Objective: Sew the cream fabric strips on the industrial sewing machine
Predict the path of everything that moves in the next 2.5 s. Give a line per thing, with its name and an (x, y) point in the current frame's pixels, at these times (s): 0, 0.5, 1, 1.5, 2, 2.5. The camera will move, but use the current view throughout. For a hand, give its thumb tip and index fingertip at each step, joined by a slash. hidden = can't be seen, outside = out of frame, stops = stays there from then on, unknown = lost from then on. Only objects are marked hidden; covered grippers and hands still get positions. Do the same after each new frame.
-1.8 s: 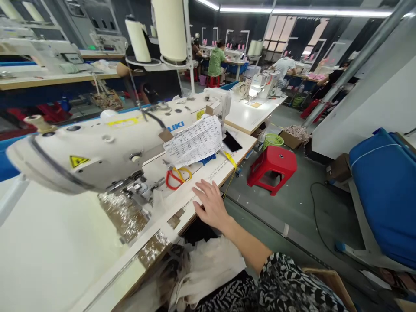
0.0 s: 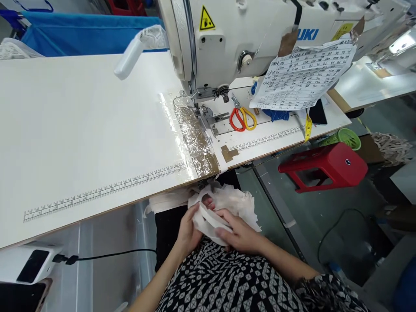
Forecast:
cream fabric strip: (208, 222) (163, 211) (182, 203) hidden hidden hidden
cream fabric strip: hidden hidden hidden (232, 223) (142, 230) (183, 204)
right hand: (165, 231)/(161, 220) (162, 203)/(156, 197) (180, 222)/(182, 214) (184, 233)/(183, 225) (157, 226)/(158, 220) (182, 195)/(183, 192)

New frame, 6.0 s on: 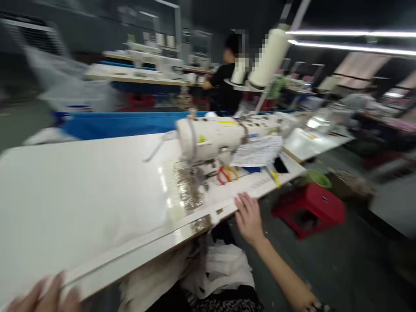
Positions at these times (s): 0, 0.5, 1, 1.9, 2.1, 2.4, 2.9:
cream fabric strip: (156, 234) (175, 231) (182, 249) hidden hidden hidden hidden
cream fabric strip: hidden hidden hidden (229, 277) (226, 280) (207, 290) (173, 195)
right hand: (191, 215)/(187, 200) (181, 208)/(181, 196) (192, 216)/(187, 211) (177, 287)/(175, 285) (177, 275)/(171, 272) (186, 266)/(189, 267) (208, 186)/(203, 183)

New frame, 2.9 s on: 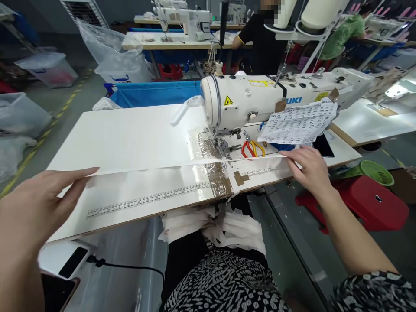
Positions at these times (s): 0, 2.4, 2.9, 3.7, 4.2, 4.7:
cream fabric strip: (192, 167) (177, 207) (186, 205) (192, 220) (197, 231) hidden
right hand: (233, 164)/(227, 160) (200, 190)/(198, 178) (194, 182)/(195, 171) (206, 204)/(199, 200) (195, 248)/(195, 246) (187, 233)/(181, 231)

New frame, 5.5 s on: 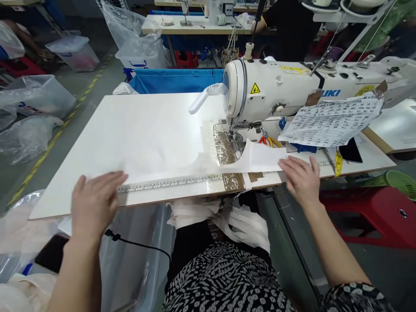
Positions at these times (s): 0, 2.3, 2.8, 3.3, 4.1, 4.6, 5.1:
cream fabric strip: (205, 168) (188, 202) (200, 203) (191, 225) hidden hidden hidden
cream fabric strip: hidden hidden hidden hidden (242, 256) (198, 202) (201, 176)
right hand: (238, 172)/(229, 164) (212, 186)/(212, 172) (225, 178)/(223, 168) (216, 205)/(209, 200) (191, 230)/(188, 231) (243, 175)/(238, 176) (234, 180)/(227, 166)

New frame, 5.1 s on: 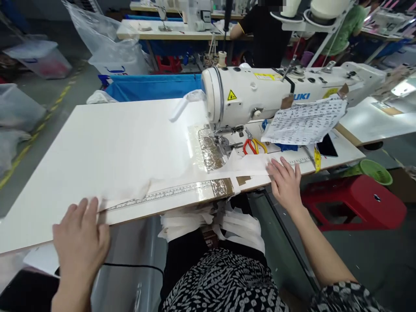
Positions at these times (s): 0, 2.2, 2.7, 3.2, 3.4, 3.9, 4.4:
cream fabric strip: (188, 179) (188, 205) (188, 202) (194, 232) (194, 231) hidden hidden
cream fabric strip: hidden hidden hidden hidden hidden (251, 270) (176, 236)
right hand: (220, 180)/(213, 168) (202, 185)/(202, 173) (201, 188)/(202, 176) (190, 228)/(190, 217) (191, 246)/(193, 227) (197, 259)/(190, 248) (174, 229)/(168, 221)

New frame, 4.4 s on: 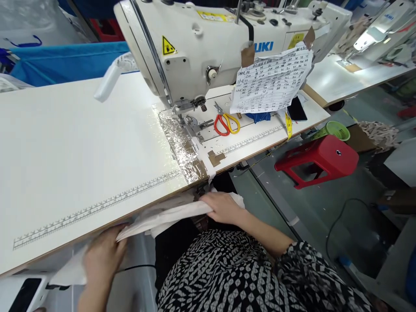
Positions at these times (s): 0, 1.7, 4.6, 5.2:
cream fabric strip: (162, 217) (164, 166) (162, 215) (164, 210)
left hand: (76, 231)/(73, 226) outside/(3, 220) unknown
right hand: (159, 211)/(152, 205) (202, 148)/(193, 143) (178, 195)/(173, 190) (178, 219)/(180, 221)

